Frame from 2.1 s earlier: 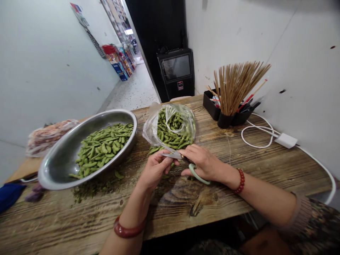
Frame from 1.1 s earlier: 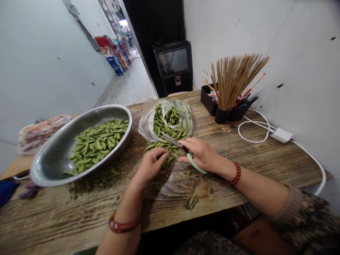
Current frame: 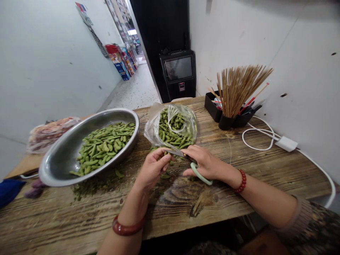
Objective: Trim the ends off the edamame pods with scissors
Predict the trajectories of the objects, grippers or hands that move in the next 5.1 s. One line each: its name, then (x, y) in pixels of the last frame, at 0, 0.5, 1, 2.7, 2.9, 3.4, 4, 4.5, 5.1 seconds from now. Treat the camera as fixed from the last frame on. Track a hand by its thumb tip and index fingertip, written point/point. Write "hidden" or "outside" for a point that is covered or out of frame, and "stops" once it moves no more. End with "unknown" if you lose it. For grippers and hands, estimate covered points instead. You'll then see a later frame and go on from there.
small handful of green edamame pods: (166, 154) (168, 156) (161, 152) (167, 156) (166, 152) (96, 132) hidden hidden hidden
small handful of green edamame pods: hidden hidden hidden hidden hidden (157, 171) (156, 171) (172, 149) (166, 156)
left hand: (173, 155)/(173, 154) (176, 159)/(175, 158) (167, 152)/(165, 151) (172, 156)/(170, 156) (168, 153)/(165, 154) (113, 132)/(110, 127) (156, 176)/(157, 176) (175, 152)/(174, 149) (176, 157)/(177, 156)
right hand: (184, 177)/(179, 155) (183, 177)/(179, 158) (183, 170)/(181, 153) (182, 175)/(177, 157) (182, 170)/(179, 152) (185, 166)/(182, 148) (184, 168)/(182, 150) (184, 169)/(181, 149) (183, 178)/(178, 154)

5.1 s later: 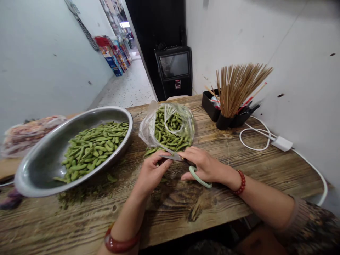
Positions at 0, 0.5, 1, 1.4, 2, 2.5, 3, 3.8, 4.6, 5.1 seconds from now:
small handful of green edamame pods: (164, 160) (162, 160) (161, 156) (168, 158) (169, 158) (171, 160) (172, 163) hidden hidden hidden
small handful of green edamame pods: hidden hidden hidden hidden hidden hidden hidden hidden (155, 153) (166, 153)
left hand: (173, 161)/(175, 159) (174, 162)/(176, 159) (167, 155)/(162, 154) (171, 157)/(172, 153) (170, 155)/(171, 157) (173, 158)/(174, 158) (174, 159)/(175, 161) (148, 150)/(150, 155) (160, 156)/(156, 156) (168, 156)/(169, 154)
right hand: (181, 182)/(175, 157) (183, 178)/(177, 160) (182, 171)/(179, 153) (182, 177)/(176, 156) (181, 177)/(176, 157) (182, 178)/(176, 157) (181, 176)/(176, 158) (183, 168)/(179, 151) (182, 169)/(179, 153) (182, 178)/(177, 155)

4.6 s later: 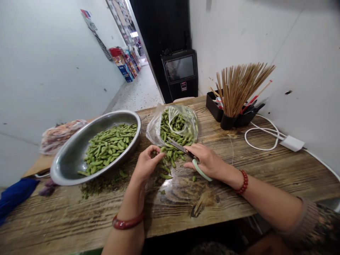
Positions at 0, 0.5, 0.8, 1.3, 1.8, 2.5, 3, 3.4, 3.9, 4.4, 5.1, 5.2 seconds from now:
scissors with mint green handles: (190, 154) (188, 157) (187, 159) (188, 160) (190, 151) (188, 157) (188, 160) (190, 155) (190, 156) (189, 156) (187, 160) (187, 160)
small handful of green edamame pods: (160, 151) (170, 152) (168, 156) (169, 156) (167, 153) (169, 153) (167, 153) (153, 154) (159, 155) (165, 156) (165, 158) (165, 159)
left hand: (165, 154)/(161, 154) (171, 154)/(173, 152) (175, 157)/(175, 155) (175, 158)/(176, 159) (172, 155)/(170, 154) (169, 154)/(167, 152) (167, 153)/(166, 150) (151, 145)/(152, 148) (166, 169)/(170, 168) (169, 158)/(166, 158) (175, 158)/(176, 157) (176, 159)/(176, 157)
right hand: (185, 166)/(182, 151) (184, 175)/(180, 154) (184, 179)/(178, 156) (185, 173)/(180, 158) (184, 167)/(183, 151) (183, 177)/(181, 154) (183, 175)/(181, 159) (184, 170)/(181, 152) (185, 169)/(182, 154) (184, 171)/(181, 153) (183, 179)/(180, 158) (184, 177)/(180, 159)

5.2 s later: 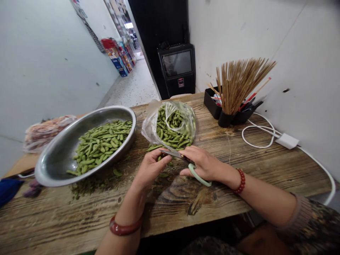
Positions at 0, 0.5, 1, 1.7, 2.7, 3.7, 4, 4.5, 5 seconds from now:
scissors with mint green handles: (185, 159) (188, 152) (185, 157) (186, 158) (188, 154) (185, 158) (185, 159) (187, 153) (185, 157)
small handful of green edamame pods: (161, 157) (156, 153) (160, 153) (165, 152) hidden (161, 155) (163, 157) (161, 154) (161, 154)
left hand: (173, 157)/(174, 155) (165, 152)/(163, 151) (166, 152)/(164, 150) (167, 153)/(163, 153) (162, 177)/(164, 174) (171, 156)/(170, 155) (174, 158)/(174, 157) (169, 155)/(168, 153) (167, 153)/(165, 151)
right hand: (181, 176)/(178, 157) (181, 167)/(180, 152) (181, 176)/(178, 154) (181, 173)/(179, 157) (182, 166)/(180, 151) (181, 180)/(177, 154) (181, 181)/(177, 157) (182, 169)/(179, 154) (181, 178)/(177, 154)

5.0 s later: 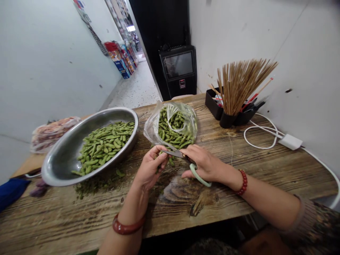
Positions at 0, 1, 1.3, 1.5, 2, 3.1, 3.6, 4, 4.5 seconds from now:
scissors with mint green handles: (186, 158) (186, 159) (186, 159) (188, 158) (190, 153) (191, 149) (190, 149) (187, 156) (188, 155)
green edamame pod: hidden hidden hidden hidden hidden (170, 149) (168, 148) (171, 150) (177, 153)
right hand: (183, 179)/(179, 155) (182, 178)/(178, 156) (182, 175)/(178, 157) (183, 171)/(180, 154) (184, 166)/(182, 149) (185, 162)/(183, 145) (185, 160)/(183, 144) (182, 170)/(178, 152) (182, 166)/(181, 152)

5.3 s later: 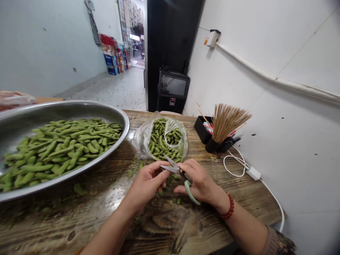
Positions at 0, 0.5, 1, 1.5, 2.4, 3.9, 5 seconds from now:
scissors with mint green handles: (183, 175) (183, 178) (187, 168) (184, 175) (183, 174) (187, 172) (183, 179)
green edamame pod: (169, 172) (171, 174) (164, 166) (163, 162) (167, 164) (165, 163) (168, 170)
left hand: (173, 171)/(174, 168) (175, 172)/(176, 174) (170, 168)/(169, 167) (164, 163)/(159, 162) (168, 166)/(164, 164) (168, 166)/(167, 164) (172, 170)/(171, 174)
right hand: (175, 193)/(174, 168) (174, 198)/(173, 170) (176, 185)/(177, 166) (174, 197)/(175, 169) (175, 190)/(174, 170) (177, 190)/(177, 166) (176, 197)/(175, 180)

